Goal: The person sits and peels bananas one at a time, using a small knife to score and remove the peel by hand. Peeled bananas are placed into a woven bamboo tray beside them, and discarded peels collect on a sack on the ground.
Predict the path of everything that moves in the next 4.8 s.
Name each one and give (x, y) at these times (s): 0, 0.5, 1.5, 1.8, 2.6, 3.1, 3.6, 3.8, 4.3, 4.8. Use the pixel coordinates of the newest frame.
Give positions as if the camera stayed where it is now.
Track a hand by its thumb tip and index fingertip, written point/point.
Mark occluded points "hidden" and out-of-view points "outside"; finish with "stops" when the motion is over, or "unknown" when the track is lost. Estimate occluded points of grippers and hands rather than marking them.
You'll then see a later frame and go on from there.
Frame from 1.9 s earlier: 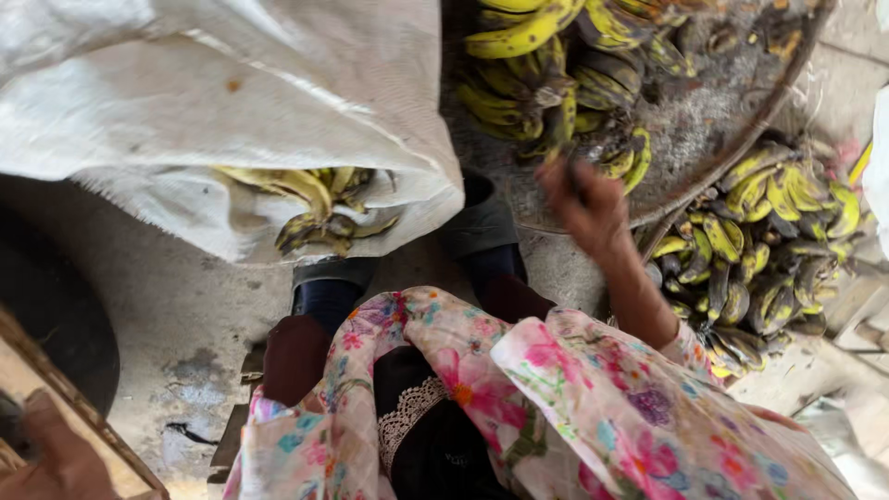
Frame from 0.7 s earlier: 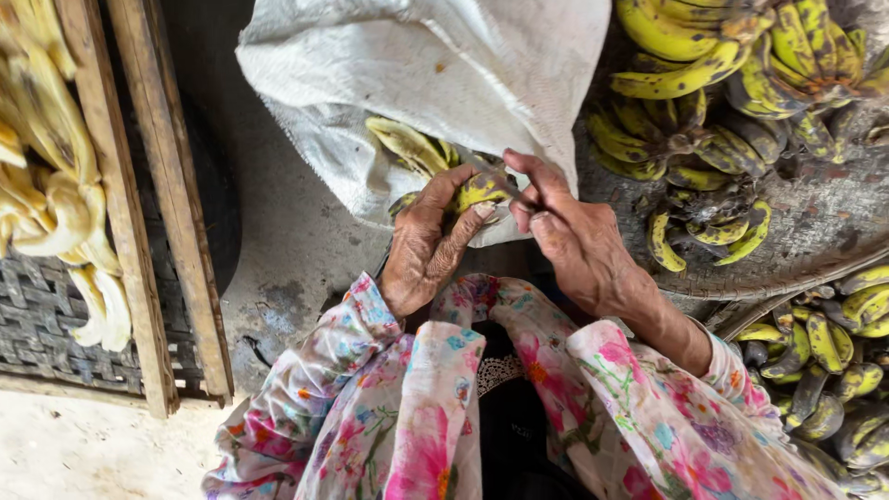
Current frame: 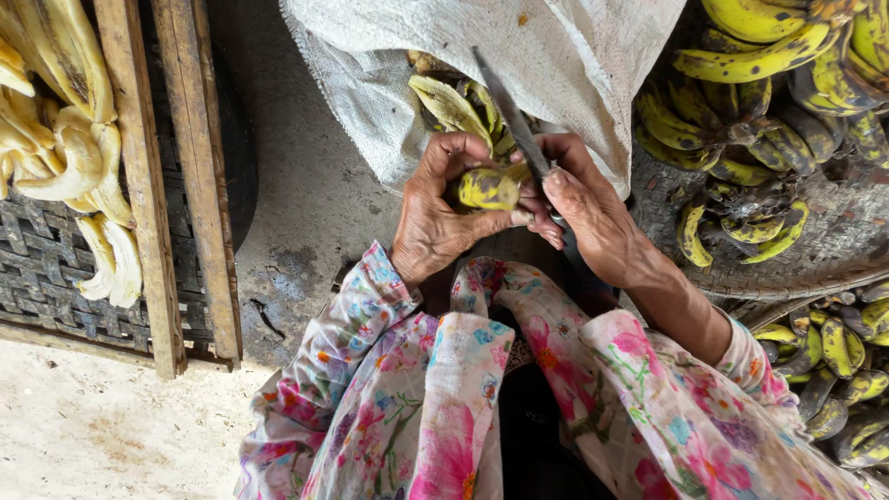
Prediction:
small dark knife: (525, 139) (694, 196) (583, 140) (617, 124) (677, 161) (463, 163) (502, 139) (491, 134) (581, 191) (465, 208)
spotted yellow banana: (489, 187) (339, 111) (484, 174) (492, 180) (366, 159) (451, 212) (444, 161) (455, 161) (377, 142) (350, 127)
spotted banana peel: hidden hidden hidden hidden (554, 159) (460, 105) (468, 109) stops
left hand: (516, 214)/(486, 158) (289, 109)/(318, 72) (500, 205)/(482, 117) (510, 206)/(486, 118) (300, 119)/(344, 82) (369, 147)/(478, 149) (300, 144)/(424, 76) (306, 165)/(437, 90) (310, 111)/(337, 75) (264, 107)/(297, 86)
right hand: (554, 173)/(523, 158) (666, 220)/(638, 217) (522, 169)/(545, 164) (538, 162)/(550, 160) (571, 154)/(589, 157) (494, 167)/(486, 128) (487, 178)/(485, 157) (477, 179)/(483, 167) (579, 182)/(554, 157) (510, 228)/(498, 194)

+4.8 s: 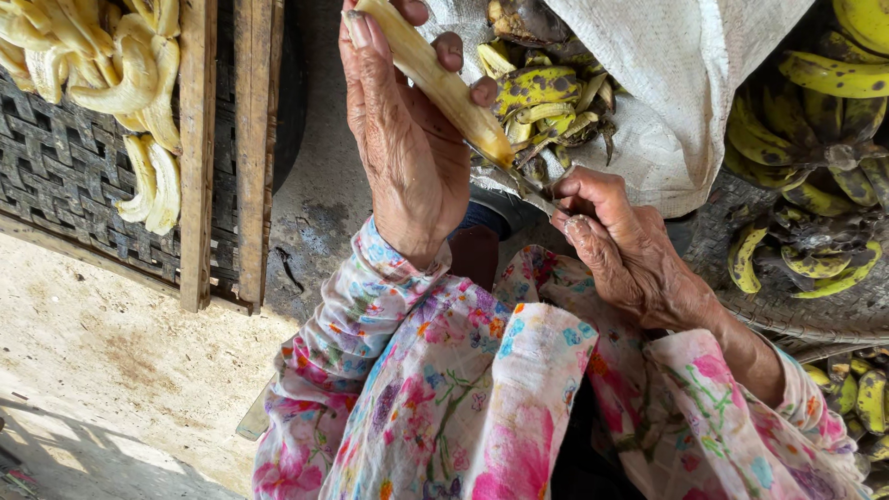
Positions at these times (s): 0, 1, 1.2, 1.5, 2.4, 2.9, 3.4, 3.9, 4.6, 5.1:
small dark knife: (528, 190) (500, 158) (497, 152) (498, 135) (567, 135) (621, 128) (635, 136) (647, 135) (659, 130) (660, 133)
spotted yellow banana: (438, 81) (486, 115) (504, 135) (523, 147) (524, 144) (240, 206) (86, 184) (120, 171) (125, 172) (116, 172)
left hand: (354, 42)/(391, 25) (420, 68)/(461, 54) (436, 73)/(477, 64) (458, 81)/(511, 75) (537, 117)/(542, 79) (213, 198)/(213, 150) (37, 167)/(29, 173) (97, 181)/(87, 186) (140, 205)/(89, 189) (3, 237)/outside
right hand: (572, 220)/(566, 182) (555, 199)/(558, 165) (554, 196)/(557, 160) (550, 182)/(559, 146) (575, 154)/(579, 125) (640, 179)/(657, 151) (650, 181)/(668, 160) (659, 188)/(678, 162) (670, 191)/(688, 166) (669, 191)/(689, 169)

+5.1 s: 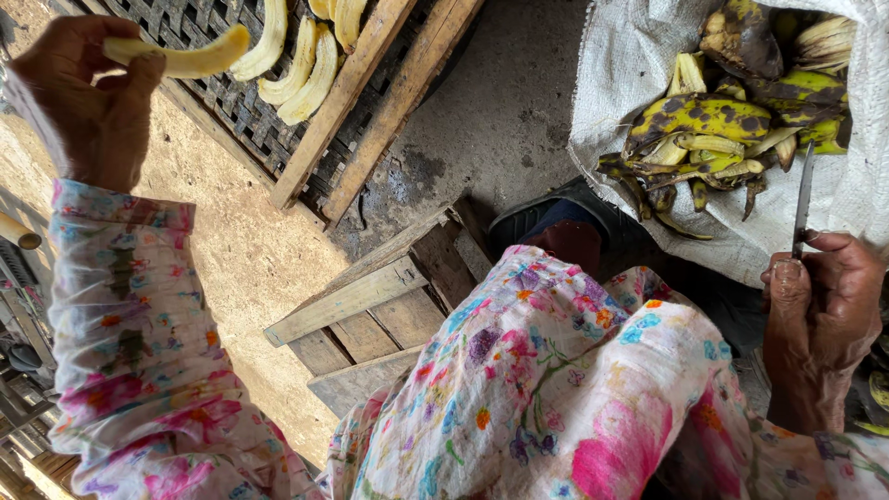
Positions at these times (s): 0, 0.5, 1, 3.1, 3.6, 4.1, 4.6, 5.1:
small dark knife: (803, 211) (788, 220) (781, 224) (801, 368) (814, 352) outside outside (719, 210)
spotted yellow banana: hidden hidden hidden hidden (772, 324) (856, 392) (786, 214) (749, 198)
left hand: (162, 65)/(150, 41) (153, 23)/(126, 6) (235, 41)/(233, 5) (712, 158)/(732, 84) (708, 324)/(764, 305) (739, 315)/(816, 296) (702, 214)/(777, 165) (675, 212)/(746, 168)
right hand: (787, 271)/(816, 257) (781, 273)/(811, 260) (778, 277)/(806, 263) (765, 365)/(837, 375) (766, 328)/(830, 344) (855, 386)/outside (888, 263)/(851, 191) (729, 269)/(790, 188)

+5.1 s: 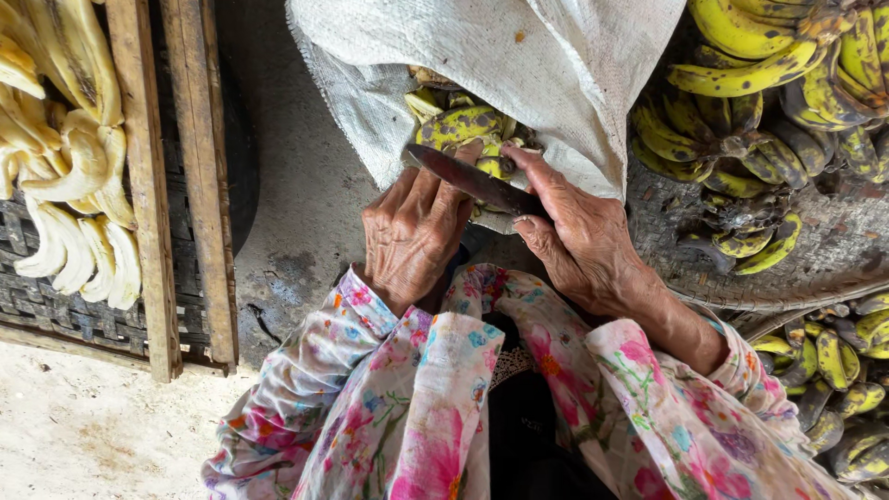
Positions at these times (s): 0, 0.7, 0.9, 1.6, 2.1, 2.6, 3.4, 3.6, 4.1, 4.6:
small dark knife: (486, 186) (534, 165) (565, 170) (477, 172) (539, 164) (582, 165) (453, 216) (457, 219) (435, 199) (432, 183)
spotted yellow banana: (479, 174) (487, 202) (393, 155) (453, 164) (468, 189) (398, 163) (376, 152) (395, 161) (422, 173) (445, 186)
spotted banana peel: hidden hidden hidden hidden hidden (504, 184) (420, 198) stops
left hand: (464, 202)/(475, 150) (495, 232)/(486, 188) (420, 165)/(413, 144) (460, 189)/(457, 136) (498, 221)/(480, 155) (340, 141)/(360, 84) (297, 121)/(336, 115) (318, 126)/(356, 124) (356, 134)/(400, 132) (376, 141)/(420, 135)
right hand: (523, 224)/(517, 147) (569, 214)/(540, 171) (587, 222)/(570, 181) (489, 208)/(508, 180) (512, 195)/(533, 188) (537, 197)/(552, 159) (502, 236)/(490, 208) (503, 237)/(486, 212) (490, 227)/(482, 194) (491, 213)/(489, 185)

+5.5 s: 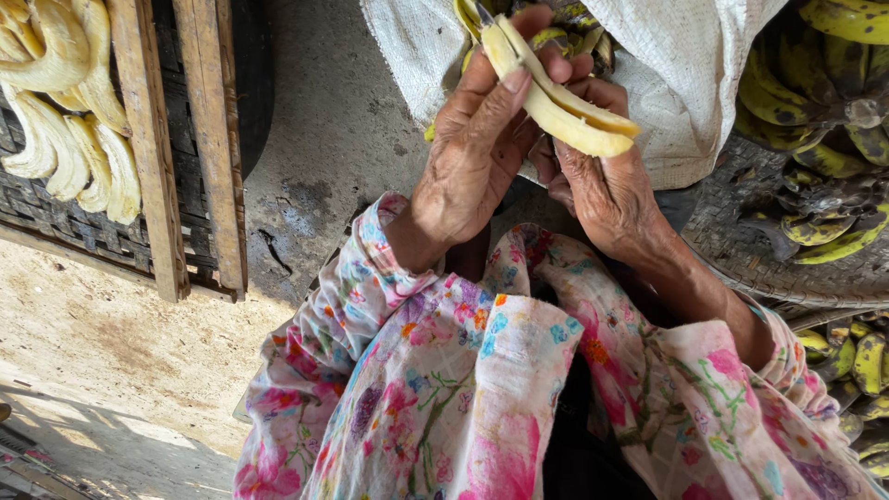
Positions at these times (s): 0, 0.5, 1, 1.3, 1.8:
small dark knife: (535, 76) (690, 121) (704, 111) (702, 114) (696, 115)
spotted yellow banana: (551, 100) (371, 115) outside outside (15, 113)
left hand: (500, 71)/(530, 29) (372, 105)/(362, 34) outside outside (39, 146)/outside
right hand: (560, 130)/(561, 91) (684, 161)/(687, 93) (674, 147)/(659, 129) (662, 146)/(655, 140) (653, 148)/(652, 136)

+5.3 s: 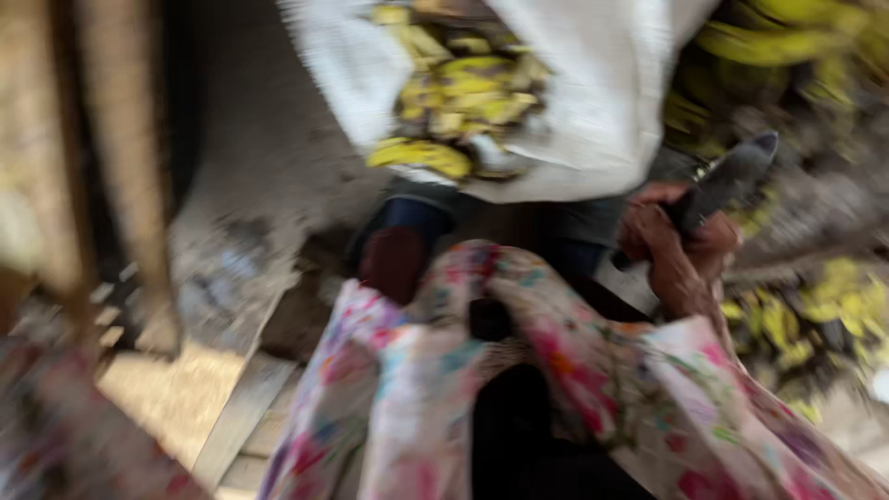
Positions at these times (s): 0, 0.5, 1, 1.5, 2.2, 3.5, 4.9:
small dark knife: (711, 192) (736, 191) (691, 224) (664, 277) (793, 211) (528, 148) (556, 167)
small spotted yellow banana: hidden (718, 225) (715, 215) (609, 258) (412, 122) (532, 155) (509, 125)
right hand: (656, 202)/(650, 197) (702, 213)/(730, 205) (683, 234)/(711, 221) (648, 282)/(660, 242) (708, 221)/(710, 207) (568, 194)/(587, 135) (517, 185)/(537, 142)

